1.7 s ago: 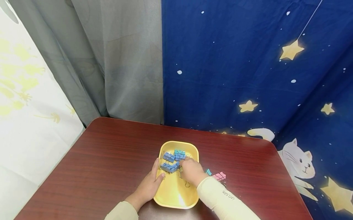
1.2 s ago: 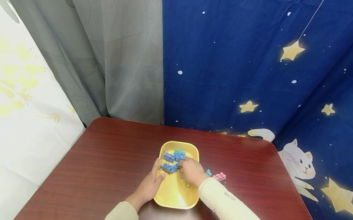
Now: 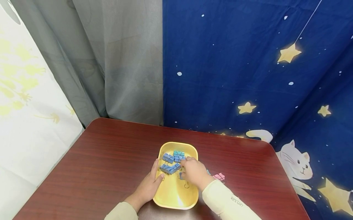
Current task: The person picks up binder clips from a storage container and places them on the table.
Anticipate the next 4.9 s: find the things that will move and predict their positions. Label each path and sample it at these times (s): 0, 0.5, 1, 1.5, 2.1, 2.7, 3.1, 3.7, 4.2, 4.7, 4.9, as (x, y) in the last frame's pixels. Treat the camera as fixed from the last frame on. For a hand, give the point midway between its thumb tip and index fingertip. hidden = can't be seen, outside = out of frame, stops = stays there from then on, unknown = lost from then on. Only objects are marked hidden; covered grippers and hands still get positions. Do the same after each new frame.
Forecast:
yellow binder clip: hidden hidden (187, 166) (195, 162) (206, 163) (214, 166) (218, 167) (224, 171) (228, 173) (231, 175) (231, 176)
right hand: (179, 172) (179, 172) (182, 169) (190, 165) (202, 165) (209, 168) (214, 170) (220, 173) (225, 175) (228, 177) (228, 178)

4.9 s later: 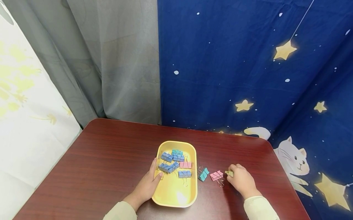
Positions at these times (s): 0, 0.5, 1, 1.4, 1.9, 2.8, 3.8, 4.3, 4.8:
right hand: (227, 175) (227, 177) (226, 178) (226, 179) (225, 179) (225, 180) (224, 175) (224, 170) (221, 164)

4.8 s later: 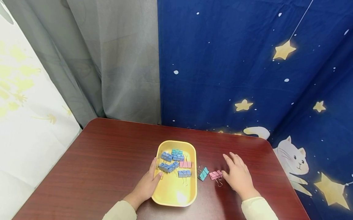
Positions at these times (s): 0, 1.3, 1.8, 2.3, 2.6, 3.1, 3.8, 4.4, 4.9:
right hand: (221, 163) (198, 163) (187, 167) (181, 171) (179, 172) stops

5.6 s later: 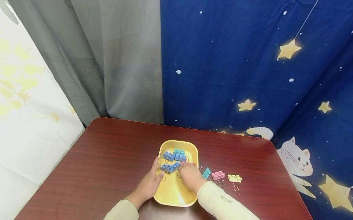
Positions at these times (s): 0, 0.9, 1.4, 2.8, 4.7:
blue binder clip: hidden (180, 176) (185, 170) (223, 158) (247, 174)
right hand: (179, 174) (177, 177) (180, 171) (220, 159) (244, 176)

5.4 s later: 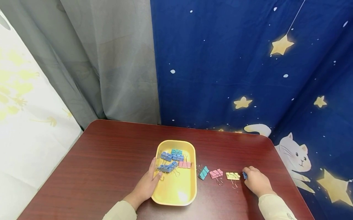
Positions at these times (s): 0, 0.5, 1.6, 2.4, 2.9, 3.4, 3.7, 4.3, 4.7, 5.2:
right hand: (243, 178) (243, 178) (243, 178) (240, 174) (235, 166) (225, 159) (216, 157) (197, 156) (184, 158) (172, 163)

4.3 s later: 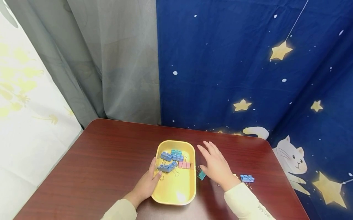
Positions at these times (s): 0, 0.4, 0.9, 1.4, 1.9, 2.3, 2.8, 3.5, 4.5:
right hand: (197, 157) (185, 158) (172, 163) (165, 166) (161, 169) (160, 170) stops

